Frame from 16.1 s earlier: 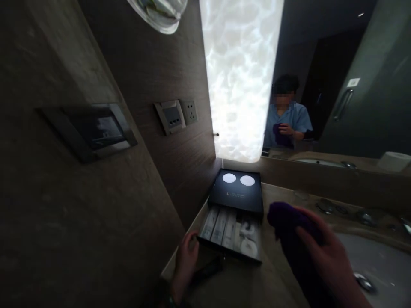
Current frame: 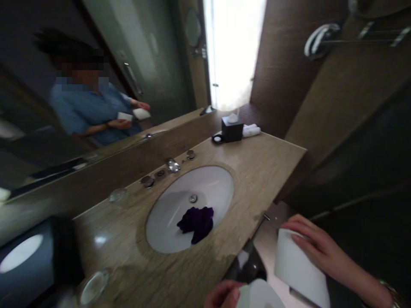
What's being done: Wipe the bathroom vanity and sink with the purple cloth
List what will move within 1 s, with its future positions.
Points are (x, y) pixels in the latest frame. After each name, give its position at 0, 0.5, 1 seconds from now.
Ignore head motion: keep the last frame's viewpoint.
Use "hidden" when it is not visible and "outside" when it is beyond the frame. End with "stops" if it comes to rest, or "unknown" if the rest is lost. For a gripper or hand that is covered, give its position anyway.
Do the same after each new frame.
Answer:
white toilet paper roll: (301, 265) outside hidden

